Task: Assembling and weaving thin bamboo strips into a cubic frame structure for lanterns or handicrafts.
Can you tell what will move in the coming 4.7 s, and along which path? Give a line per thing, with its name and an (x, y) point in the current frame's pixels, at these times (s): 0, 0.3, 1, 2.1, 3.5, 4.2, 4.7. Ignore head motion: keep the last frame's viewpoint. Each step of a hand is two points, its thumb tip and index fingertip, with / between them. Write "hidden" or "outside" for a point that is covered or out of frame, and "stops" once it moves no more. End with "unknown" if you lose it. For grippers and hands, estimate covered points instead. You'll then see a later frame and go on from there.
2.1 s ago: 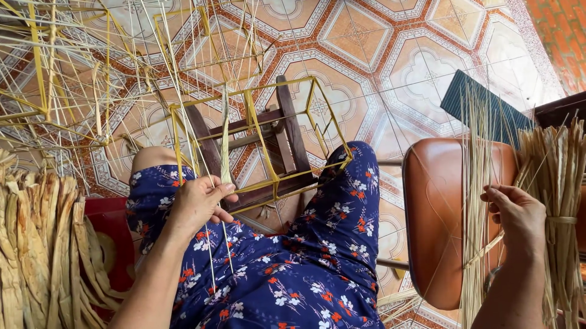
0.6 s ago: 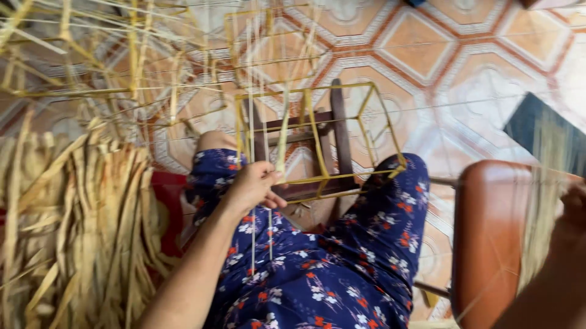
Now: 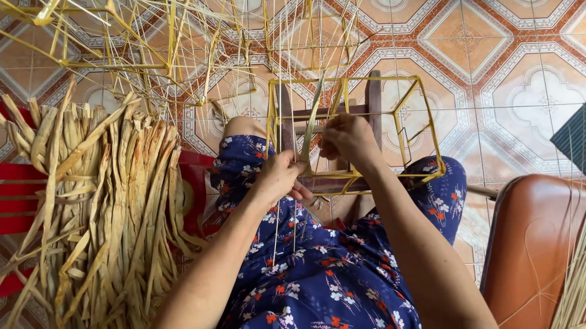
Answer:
flat dried fiber strip: (312, 119) (312, 118) (316, 117) (382, 132) (384, 114) (349, 126) (349, 126)
thin bamboo strip: (330, 105) (320, 123) (323, 141) (317, 151) (324, 146) (318, 141) (318, 141)
thin bamboo strip: hidden hidden hidden hidden hidden (552, 241) outside
left hand: (304, 163)/(306, 167) (305, 162)/(306, 167) (303, 170)/(311, 169) (318, 172)/(310, 173) (328, 181)/(324, 173) (324, 175)/(321, 183) (322, 175)/(322, 182)
right hand: (327, 129)/(326, 131) (315, 149)/(316, 149) (312, 200)/(324, 168) (392, 149)/(360, 148) (411, 131)/(391, 127) (541, 279)/(552, 287) outside

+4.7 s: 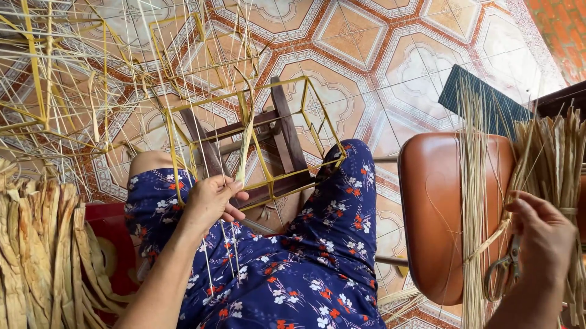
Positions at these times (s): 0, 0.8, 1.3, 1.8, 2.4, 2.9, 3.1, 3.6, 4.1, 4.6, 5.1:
flat dried fiber strip: (248, 128) (243, 123) (229, 127) (227, 118) (246, 189) (275, 141) (236, 112) (260, 192) (280, 143) (273, 121) (276, 120)
thin bamboo strip: (501, 174) (306, 113) (235, 135) (231, 147) (231, 146) (228, 147) (227, 147) (232, 150) (240, 146) (231, 147) (233, 148)
left hand: (237, 182)/(241, 189) (238, 178)/(240, 180) (233, 177)/(236, 177) (231, 176)/(229, 169) (238, 178)/(244, 180) (250, 184)/(243, 180) (245, 178)/(240, 178) (240, 180)/(248, 185) (258, 189)/(246, 162) (253, 178)/(256, 184) (255, 178)/(257, 186)
right hand: (516, 201)/(514, 197) (317, 64)/(319, 68) (231, 137)/(236, 139) (260, 167)/(259, 173) (251, 193)/(249, 190) (287, 138)/(265, 149) (286, 161)/(272, 172) (272, 193)/(269, 200) (282, 142)/(273, 152) (441, 168)/(437, 164) (465, 217)/(473, 222)

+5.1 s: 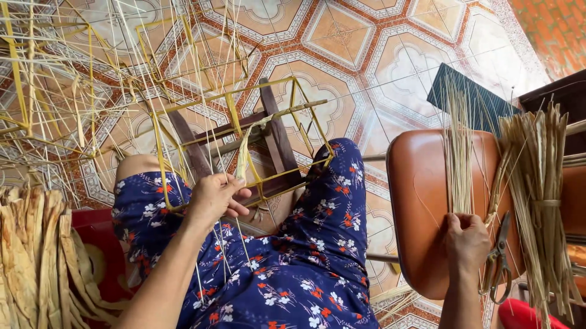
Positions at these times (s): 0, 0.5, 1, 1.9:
thin bamboo strip: hidden (471, 177) (453, 176) hidden
right hand: (452, 214)/(460, 218) (469, 213)/(473, 214) (455, 210)/(457, 209) unknown

